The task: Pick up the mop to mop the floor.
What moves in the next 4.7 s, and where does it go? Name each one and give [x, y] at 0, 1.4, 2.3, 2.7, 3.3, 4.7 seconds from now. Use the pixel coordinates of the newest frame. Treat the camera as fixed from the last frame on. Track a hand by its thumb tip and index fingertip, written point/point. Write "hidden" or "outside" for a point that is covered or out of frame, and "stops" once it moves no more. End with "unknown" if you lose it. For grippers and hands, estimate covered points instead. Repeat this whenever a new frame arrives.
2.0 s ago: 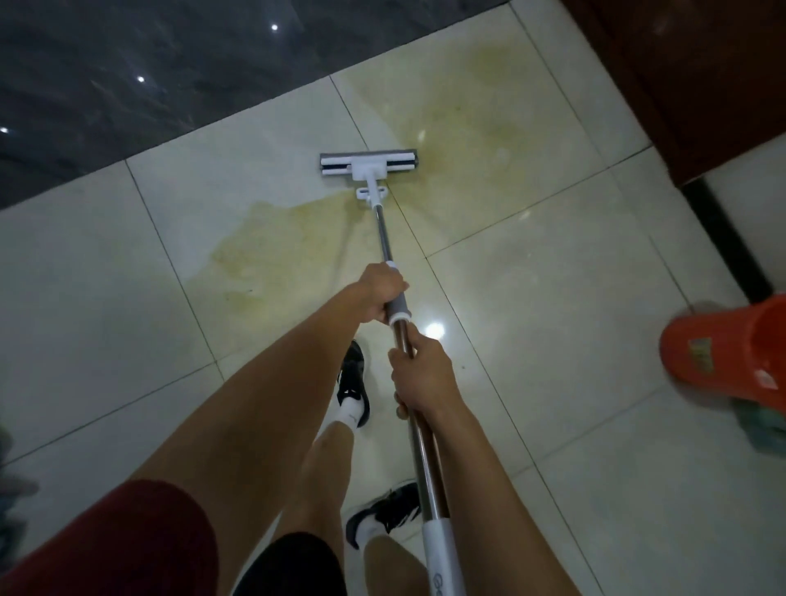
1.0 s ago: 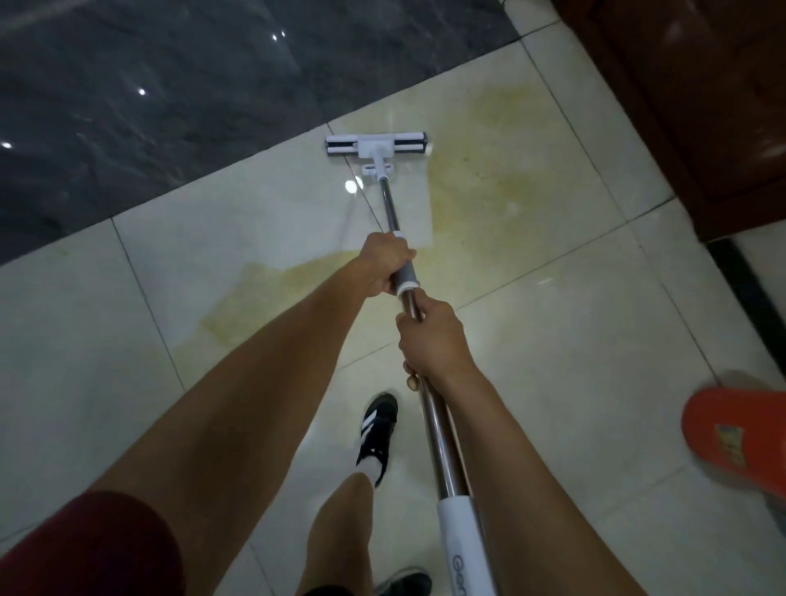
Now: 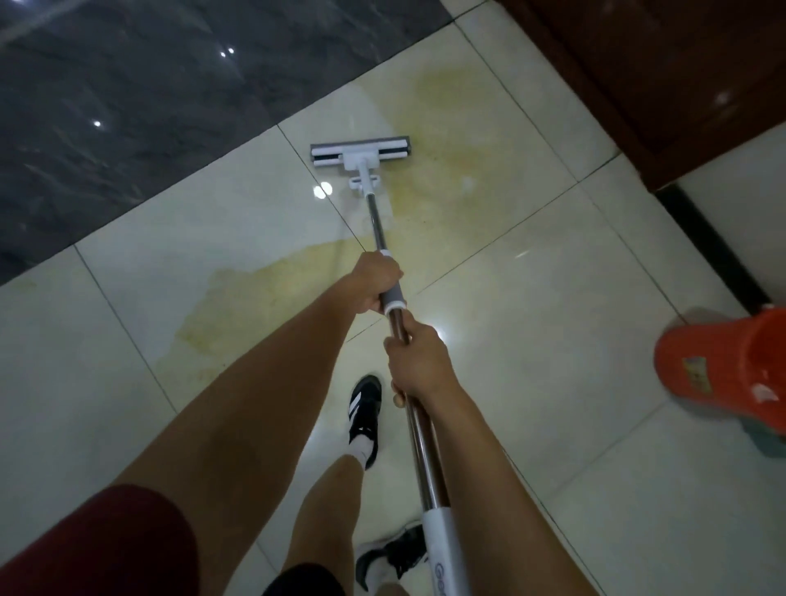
white and steel sponge mop: [394, 306] [457, 163] [513, 269] [561, 427] [573, 287] [623, 252]
left hand: [399, 276]/[397, 273] [458, 138]/[457, 138] [515, 265]/[503, 248] [543, 398]/[535, 380] [548, 273]/[551, 258] [631, 234]/[616, 232]
right hand: [392, 338]/[391, 323] [460, 169]/[454, 168] [521, 290]/[517, 274] [593, 483]/[579, 470] [601, 310]/[589, 308] [634, 278]/[622, 271]

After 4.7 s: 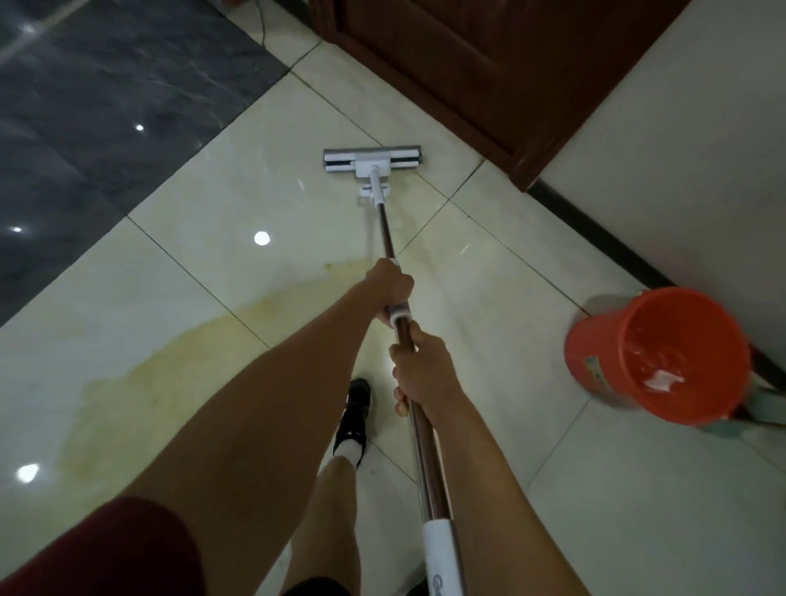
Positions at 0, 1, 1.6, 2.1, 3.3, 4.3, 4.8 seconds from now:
white and steel sponge mop: [399, 315] [465, 369] [433, 252] [472, 319] outside outside [54, 571]
left hand: [411, 289]/[406, 285] [466, 324]/[457, 316] [447, 225]/[431, 223] [473, 290]/[460, 284] [45, 585]/[52, 580] outside [51, 543]/[54, 548]
right hand: [397, 351]/[392, 341] [470, 409]/[461, 403] [431, 269]/[427, 264] [490, 373]/[479, 344] outside outside [67, 587]/[60, 583]

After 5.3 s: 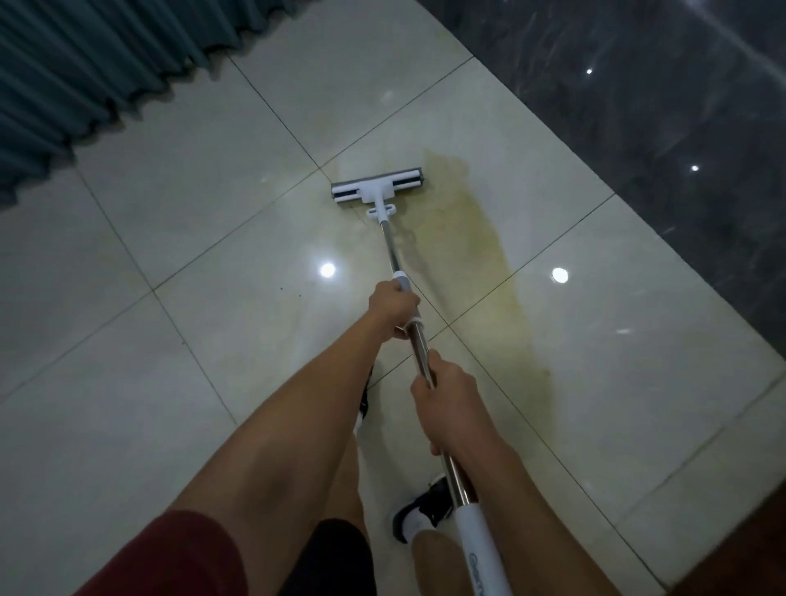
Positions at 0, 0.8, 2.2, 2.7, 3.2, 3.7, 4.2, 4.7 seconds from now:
white and steel sponge mop: [414, 323] [299, 154] [321, 471] [325, 297] [359, 182] [330, 271] [258, 463] [295, 423]
left hand: [416, 302]/[411, 301] [309, 139]/[311, 146] [342, 428]/[340, 423] [349, 275]/[344, 272] [379, 173]/[378, 171] [355, 253]/[352, 247] [299, 444]/[286, 441] [335, 398]/[327, 396]
right hand: [421, 374]/[417, 367] [285, 169]/[289, 174] [284, 554]/[296, 527] [299, 332]/[320, 308] [338, 198]/[353, 190] [301, 298]/[322, 287] [206, 517]/[242, 490] [248, 469]/[275, 444]

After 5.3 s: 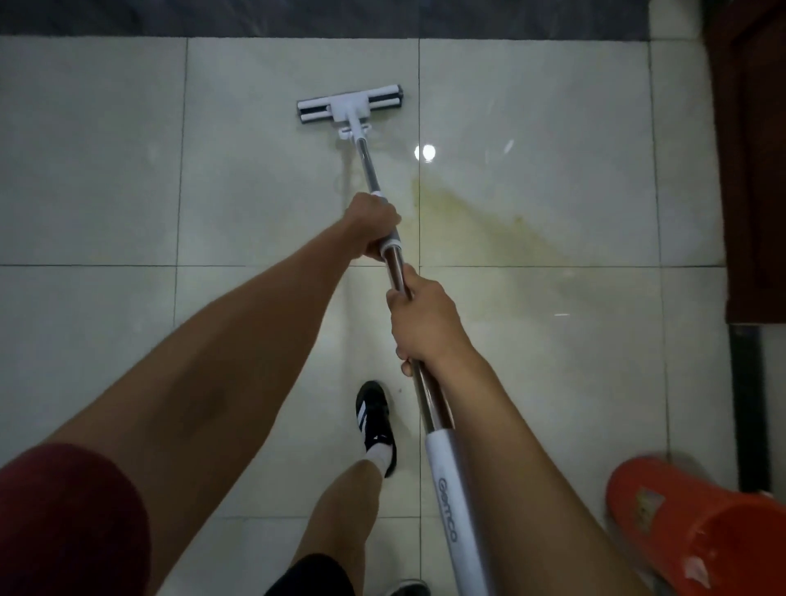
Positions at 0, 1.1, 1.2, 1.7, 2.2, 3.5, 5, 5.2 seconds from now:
white and steel sponge mop: [392, 248] outside outside outside [491, 399] outside [526, 437] [449, 487]
left hand: [395, 216]/[394, 211] outside outside [478, 568]/[478, 576] [511, 355]/[511, 354] outside [542, 423]/[538, 425] [471, 478]/[466, 474]
right hand: [398, 289]/[397, 271] outside outside outside [482, 456]/[479, 430] outside [490, 470]/[484, 462] [403, 519]/[407, 498]

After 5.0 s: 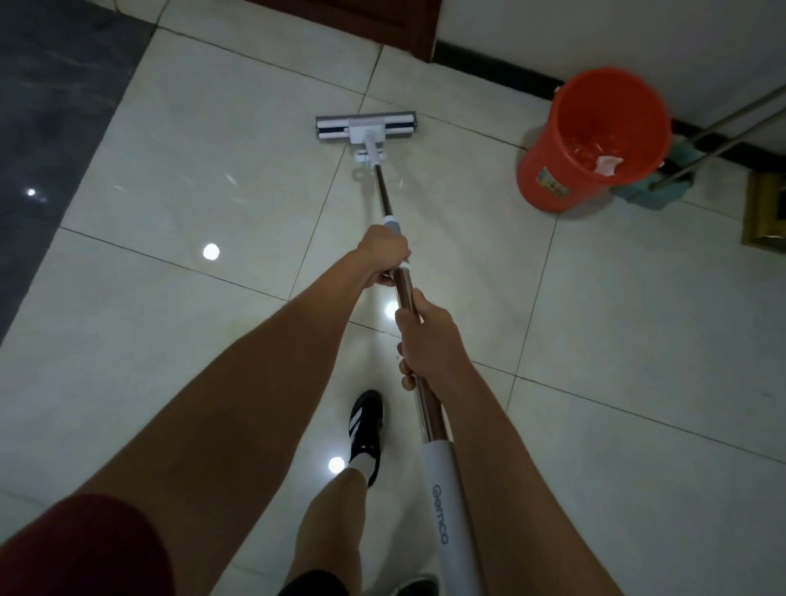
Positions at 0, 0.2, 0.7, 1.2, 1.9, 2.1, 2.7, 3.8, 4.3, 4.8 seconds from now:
white and steel sponge mop: [400, 269] [425, 349] [469, 584] [464, 485] [523, 274] [561, 248] [631, 171] outside outside outside
left hand: [405, 250]/[405, 253] [430, 327]/[427, 330] [467, 542]/[467, 552] [468, 448]/[464, 448] [518, 253]/[508, 252] [550, 229]/[538, 232] [580, 168]/[590, 170] outside outside [760, 190]/[772, 189]
right hand: [405, 311]/[398, 314] [426, 401]/[418, 391] outside [472, 557]/[460, 537] [555, 306]/[540, 308] [608, 276]/[589, 285] [730, 179]/[706, 196] outside outside outside

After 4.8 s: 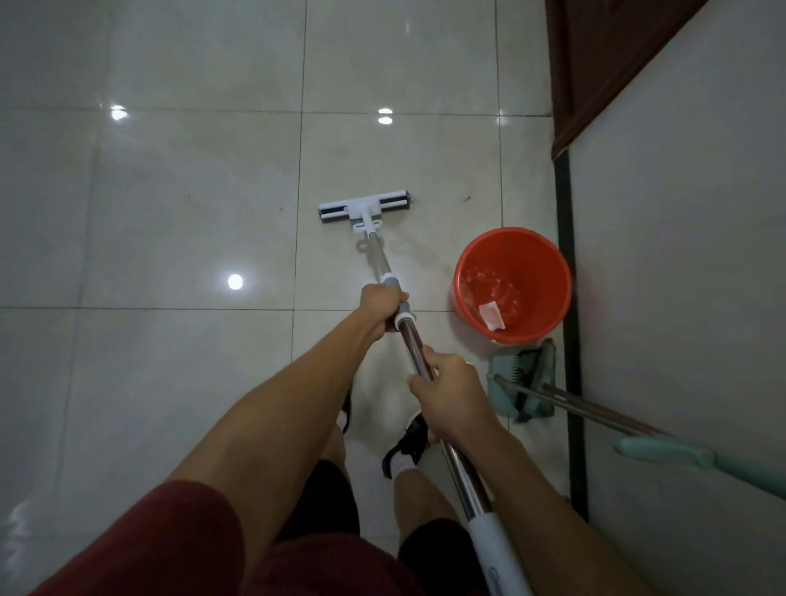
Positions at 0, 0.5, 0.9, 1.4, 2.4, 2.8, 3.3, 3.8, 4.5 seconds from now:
white and steel sponge mop: [404, 320] [381, 262] [320, 148] [271, 28] [215, 178] [256, 234] [278, 230] [201, 144] outside
left hand: [401, 295]/[401, 299] [381, 243]/[381, 245] [328, 141]/[326, 142] [283, 30]/[280, 33] [234, 170]/[236, 176] [268, 219]/[269, 222] [286, 222]/[284, 222] [212, 136]/[216, 139] outside
right hand: [419, 375]/[411, 364] [387, 302]/[385, 288] [313, 166]/[318, 157] [260, 32]/[265, 32] [199, 201]/[205, 187] [251, 266]/[250, 260] [282, 255]/[280, 231] [191, 151]/[204, 147] outside

